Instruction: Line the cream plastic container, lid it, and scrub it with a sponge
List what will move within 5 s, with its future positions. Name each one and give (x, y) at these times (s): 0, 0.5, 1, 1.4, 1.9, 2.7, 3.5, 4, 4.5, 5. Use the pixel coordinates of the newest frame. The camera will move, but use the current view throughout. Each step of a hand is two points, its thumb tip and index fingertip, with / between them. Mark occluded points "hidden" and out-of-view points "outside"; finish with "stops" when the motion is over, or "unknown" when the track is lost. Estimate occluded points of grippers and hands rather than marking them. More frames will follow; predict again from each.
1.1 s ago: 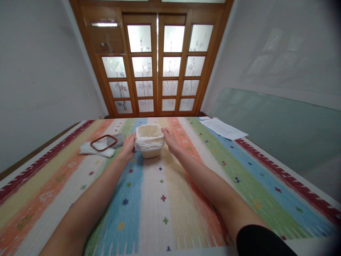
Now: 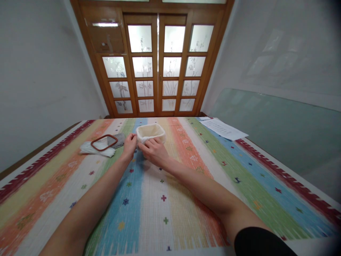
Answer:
cream plastic container: (152, 139) (153, 137) (154, 137) (155, 137) (152, 138) (148, 140) (134, 131) (107, 122) (110, 123) (134, 135)
brown rim lid: (104, 142) (104, 142) (104, 142) (104, 142) (104, 142) (104, 142) (104, 142) (104, 144) (123, 142) (154, 144)
white plastic liner bag: (149, 137) (149, 135) (149, 135) (149, 134) (148, 136) (145, 136) (128, 129) (105, 121) (108, 122) (132, 132)
left hand: (138, 136)/(138, 138) (146, 139)/(144, 138) (146, 140)/(142, 140) (141, 138)/(143, 139) (142, 137)/(140, 137) (136, 136)/(135, 137) (119, 127)/(120, 131) (94, 122)/(94, 125) (98, 122)/(98, 127) (123, 130)/(123, 133)
right hand: (143, 150)/(139, 147) (151, 143)/(151, 143) (146, 146)/(145, 144) (146, 149)/(141, 146) (160, 133)/(158, 131) (153, 137)/(154, 134) (156, 136)/(155, 131) (103, 152)/(107, 147) (130, 141)/(134, 143) (157, 151)/(159, 148)

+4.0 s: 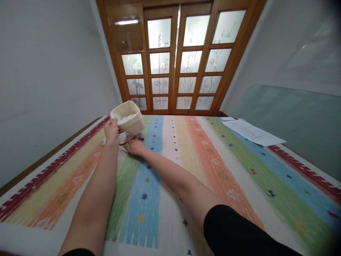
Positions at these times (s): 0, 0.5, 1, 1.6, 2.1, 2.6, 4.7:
cream plastic container: (128, 119) (131, 120) (153, 132) (159, 135) (163, 141) (162, 140) (162, 143)
brown rim lid: (124, 139) (143, 138) (175, 144) (185, 139) (171, 130) (166, 129) (161, 132)
white plastic liner bag: (126, 117) (129, 118) (151, 130) (158, 132) (161, 138) (160, 138) (160, 143)
left hand: (117, 118)/(117, 121) (120, 118)/(120, 123) (143, 127)/(142, 130) (151, 129)/(149, 133) (154, 130)/(154, 133) (149, 124)/(152, 133) (151, 129)/(151, 133)
right hand: (123, 146)/(126, 142) (148, 138)/(151, 141) (175, 150)/(177, 147) (184, 143)/(188, 144) (178, 142)/(183, 141) (172, 136)/(179, 136) (150, 136)/(151, 125)

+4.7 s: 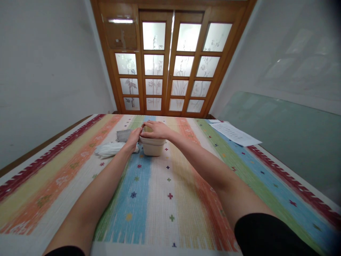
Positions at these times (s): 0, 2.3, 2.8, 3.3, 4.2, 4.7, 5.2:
cream plastic container: (153, 142) hidden (153, 138) (151, 132) (134, 129) (134, 128) (132, 128)
brown rim lid: (152, 131) (153, 128) (153, 128) (151, 124) (134, 119) (133, 119) (131, 119)
white plastic liner bag: (151, 142) hidden (151, 135) (149, 129) (134, 124) (133, 124) (132, 124)
gray scrubbing sponge cloth: (123, 135) (127, 132) (122, 148) (112, 143) (108, 144) stops
bundle of folded white bags: (112, 149) (112, 149) (112, 149) (105, 147) (93, 150) stops
left hand: (142, 128)/(143, 132) (120, 126)/(121, 126) (118, 143)/(116, 144) (129, 143)/(128, 141) (131, 133)/(126, 129) unknown

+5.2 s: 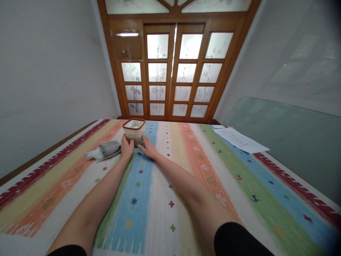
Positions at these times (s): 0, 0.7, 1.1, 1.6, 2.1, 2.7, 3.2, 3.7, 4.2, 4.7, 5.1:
right hand: (138, 146)/(142, 135) (141, 148)/(142, 140) (168, 152)/(167, 152) (172, 157)/(172, 151) (172, 158)/(171, 150) (170, 156)/(171, 147) (169, 155)/(172, 147) (169, 155)/(171, 146) stops

